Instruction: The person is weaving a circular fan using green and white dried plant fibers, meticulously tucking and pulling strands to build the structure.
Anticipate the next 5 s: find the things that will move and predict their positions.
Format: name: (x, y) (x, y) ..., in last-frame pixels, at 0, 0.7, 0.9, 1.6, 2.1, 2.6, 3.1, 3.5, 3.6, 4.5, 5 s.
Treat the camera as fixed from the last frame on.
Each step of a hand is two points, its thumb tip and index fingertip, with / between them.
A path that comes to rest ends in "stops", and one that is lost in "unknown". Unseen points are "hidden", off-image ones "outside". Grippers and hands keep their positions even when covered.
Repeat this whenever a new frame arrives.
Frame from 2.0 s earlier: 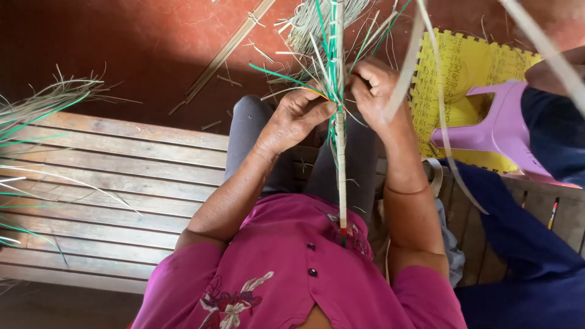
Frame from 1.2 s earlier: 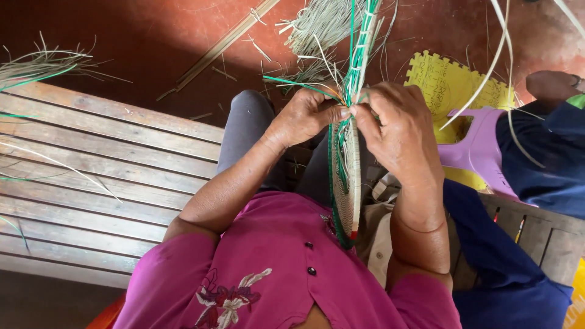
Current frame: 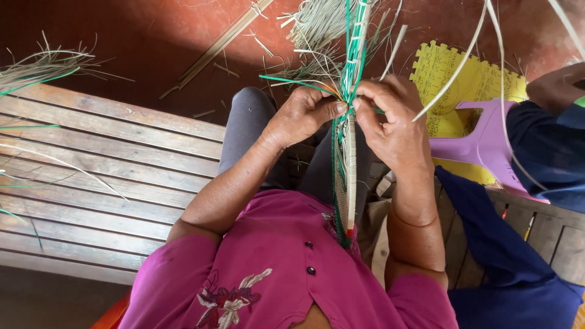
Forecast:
green and white woven fan with fiber bundle handle: (346, 157) (346, 158) (346, 156) (334, 153) (328, 135) (341, 144) (342, 148) (340, 147) (340, 147) (347, 147) (352, 150)
left hand: (350, 107)/(355, 103) (346, 108)/(346, 105) (343, 107)/(346, 105) (332, 104)/(324, 116) (354, 81)/(363, 82) (365, 99)/(372, 99) (369, 100)/(378, 103) (352, 106)/(366, 85) (352, 105)/(365, 96) (376, 109)/(390, 99) (387, 113)/(403, 101)
right hand: (357, 96)/(356, 90) (358, 103)/(347, 93) (350, 103)/(345, 98) (339, 124)/(335, 116) (347, 132)/(336, 120) (377, 134)/(375, 130) (376, 126)/(373, 134) (394, 106)/(388, 103) (393, 104)/(385, 102) (403, 131)/(402, 125) (399, 106)/(414, 104)

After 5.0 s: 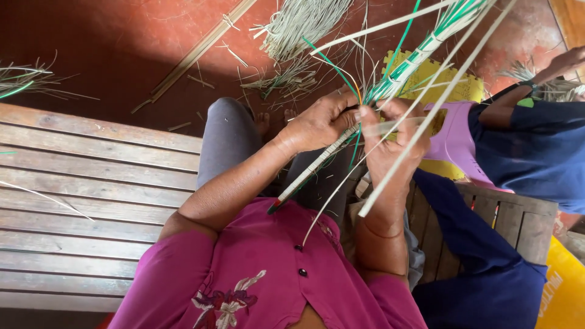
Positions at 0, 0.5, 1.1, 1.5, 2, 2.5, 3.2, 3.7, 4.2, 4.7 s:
green and white woven fan with fiber bundle handle: (329, 153) (332, 153) (330, 161) (325, 162) (322, 161) (320, 159) (315, 153) (314, 151) (316, 153) (320, 151)
left hand: (360, 115)/(373, 103) (363, 115)/(374, 105) (365, 117)/(368, 112) (359, 113)/(361, 106) (362, 114)/(359, 103) (358, 114)/(351, 110) (359, 119)/(358, 101) stops
right hand: (369, 108)/(382, 106) (381, 114)/(392, 120) (379, 111)/(384, 112) (375, 113)/(373, 111) (372, 112)/(374, 114) (372, 115)/(372, 112) (370, 119)/(369, 118) (369, 116)/(372, 116) (373, 113)/(371, 115) (367, 110)/(368, 114)

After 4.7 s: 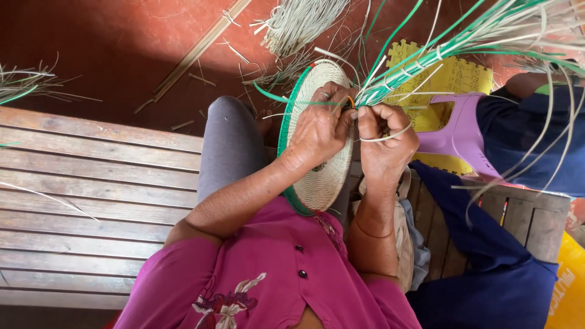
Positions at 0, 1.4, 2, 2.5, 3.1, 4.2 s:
green and white woven fan with fiber bundle handle: (320, 150) (329, 154) (327, 150) (332, 155) (342, 160) (352, 160)
left hand: (357, 113)/(356, 95) (352, 103)/(348, 106) (336, 103)/(340, 106) (358, 106)/(331, 117) (365, 119)/(379, 114) (379, 130)/(391, 124)
right hand: (367, 106)/(369, 111) (352, 115)/(359, 115) (353, 131)/(357, 124) (442, 268)/(413, 242) (392, 135)/(391, 130) (393, 140)/(385, 134)

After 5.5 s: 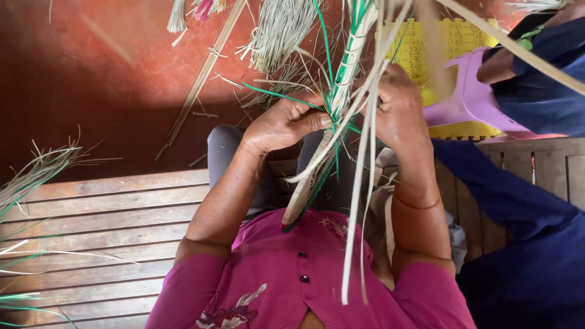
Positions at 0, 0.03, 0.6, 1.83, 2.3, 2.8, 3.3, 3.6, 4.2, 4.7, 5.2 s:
green and white woven fan with fiber bundle handle: (318, 163) (318, 163) (318, 161) (307, 166) (312, 165) (310, 156) (308, 154) (307, 153) (298, 155) stops
left hand: (338, 124)/(344, 118) (336, 122)/(343, 118) (340, 121)/(345, 118) (333, 123)/(332, 120) (327, 117)/(321, 128) (323, 119)/(303, 138) (316, 114)/(305, 130) (311, 117)/(309, 125) (314, 105)/(302, 124) (311, 118)/(322, 117) (309, 125)/(313, 128)
right hand: (351, 92)/(354, 92) (355, 92)/(359, 89) (348, 127)/(353, 123) (337, 128)/(332, 120) (326, 140)/(318, 136) (332, 109)/(323, 103) (337, 110)/(331, 98) (315, 114)/(307, 116) (304, 145)/(299, 142) (332, 140)/(330, 132) (308, 128)/(299, 125)

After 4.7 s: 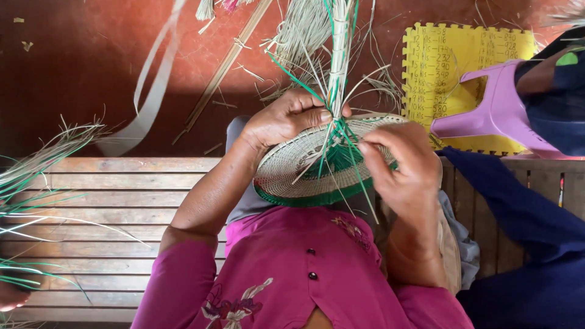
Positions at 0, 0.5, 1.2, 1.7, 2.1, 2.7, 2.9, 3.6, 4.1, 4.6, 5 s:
green and white woven fan with fiber bundle handle: (329, 155) (327, 154) (326, 154) (321, 157) stops
left hand: (341, 117)/(351, 117) (335, 124)/(339, 128) (334, 122)/(323, 130) (314, 120)/(322, 114) (321, 121)/(330, 111) (320, 120)/(326, 121) (322, 118)/(314, 130) (330, 127)/(338, 120) (332, 124)/(320, 131) (326, 113)/(299, 129) (323, 114)/(309, 133)
right hand: (362, 141)/(361, 133) (337, 127)/(329, 123) (347, 104)/(351, 106) (339, 119)/(334, 111) (340, 120)/(334, 106) (330, 145)/(331, 143) (323, 156)/(315, 141) (327, 143)/(335, 142) (341, 124)/(332, 118) (371, 114)/(376, 112) (330, 134)/(338, 133)

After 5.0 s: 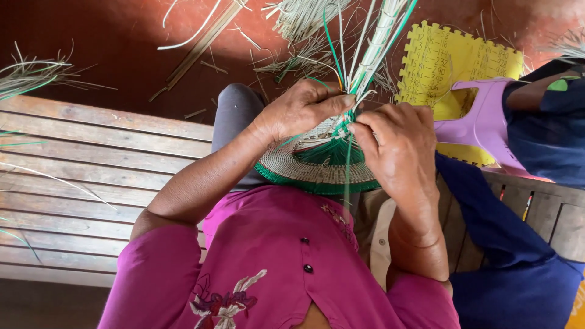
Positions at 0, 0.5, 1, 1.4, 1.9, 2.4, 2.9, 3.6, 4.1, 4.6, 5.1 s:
left hand: (348, 101)/(328, 119) (340, 117)/(356, 101) (339, 116)/(358, 100) (342, 120)/(359, 107) (344, 119)/(353, 114) (343, 115)/(355, 109) (342, 114)/(355, 103) (345, 115)/(360, 103) (344, 116)/(355, 107) (344, 115)/(338, 124) (349, 122)/(348, 126)
right hand: (351, 124)/(360, 124) (368, 109)/(374, 108) (372, 108)/(377, 109) (333, 137)/(329, 132) (378, 115)/(380, 96) (366, 109)/(368, 103) (360, 113)/(360, 106) (359, 113)/(363, 101) (348, 112)/(339, 113) (343, 144)/(334, 143) (348, 125)/(350, 117)

